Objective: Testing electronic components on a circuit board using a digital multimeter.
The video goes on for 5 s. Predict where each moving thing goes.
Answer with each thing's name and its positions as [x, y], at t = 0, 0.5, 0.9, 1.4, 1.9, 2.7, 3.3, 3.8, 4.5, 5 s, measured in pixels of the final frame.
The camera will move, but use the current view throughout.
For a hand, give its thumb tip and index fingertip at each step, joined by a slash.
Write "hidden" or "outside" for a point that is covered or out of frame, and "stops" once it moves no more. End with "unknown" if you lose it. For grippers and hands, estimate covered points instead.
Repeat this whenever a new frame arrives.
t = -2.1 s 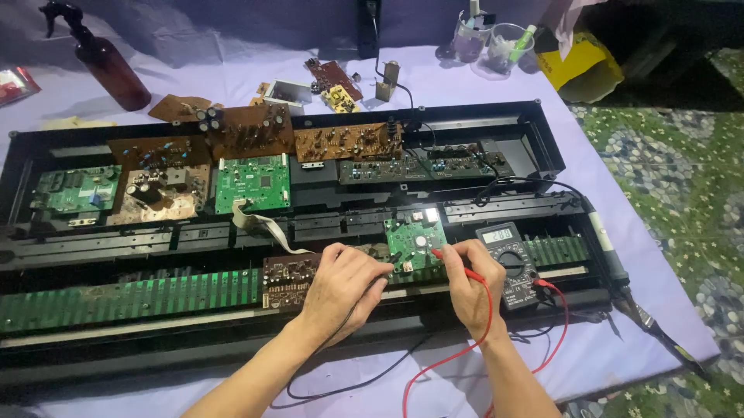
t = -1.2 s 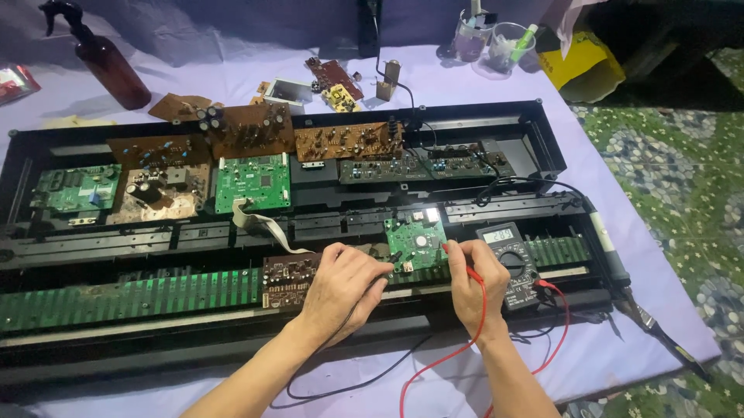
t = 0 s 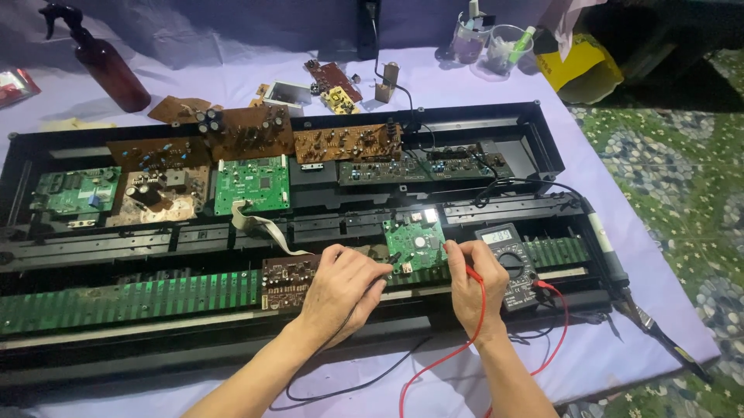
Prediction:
red multimeter probe: [459, 264] [459, 264] [454, 267] [448, 271] [442, 271] stops
right hand: [451, 242]/[454, 258] [451, 242]/[452, 260] [441, 245]/[442, 265] [437, 250]/[437, 267] [426, 254]/[429, 262] [428, 253]/[428, 264] [428, 252]/[427, 263] [430, 252]/[429, 262] [423, 256]/[424, 260] [423, 256]/[424, 257]

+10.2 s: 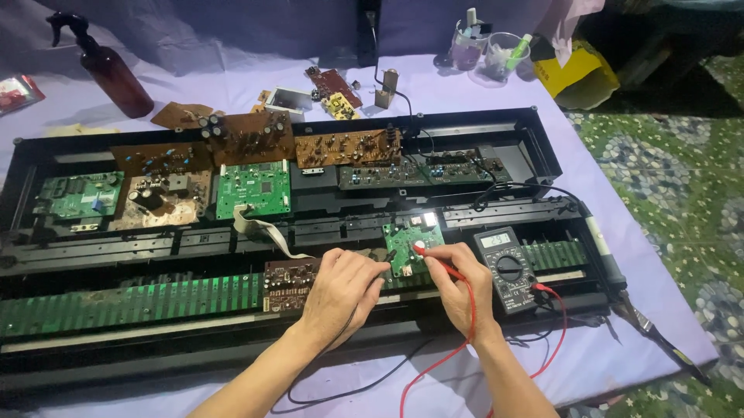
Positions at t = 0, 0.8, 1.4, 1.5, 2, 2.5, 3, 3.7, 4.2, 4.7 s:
right hand: [428, 258]/[424, 253] [432, 262]/[426, 259] [433, 262]/[427, 262] [433, 262]/[426, 261] [434, 262]/[426, 261] [434, 261]/[429, 262] [434, 261]/[429, 261] [433, 260]/[426, 257] [431, 260]/[425, 257] [437, 263]/[432, 266]

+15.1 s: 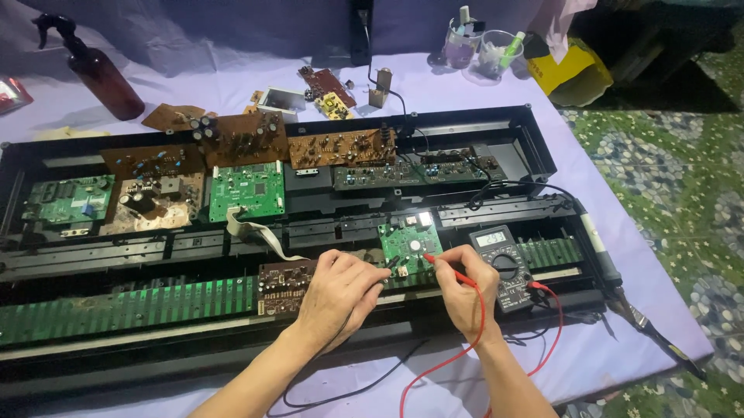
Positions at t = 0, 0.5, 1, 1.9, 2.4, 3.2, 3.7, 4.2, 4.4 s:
red multimeter probe: [449, 271] [444, 272] [444, 271] [438, 275] [432, 272] [438, 278] [439, 279] [446, 276] [447, 276]
right hand: [441, 260]/[437, 267] [437, 262]/[434, 270] [438, 263]/[434, 270] [431, 264]/[427, 270] [422, 264]/[420, 265] [430, 266]/[426, 272] [433, 268]/[428, 272] [441, 264]/[437, 272] [443, 264]/[438, 272]

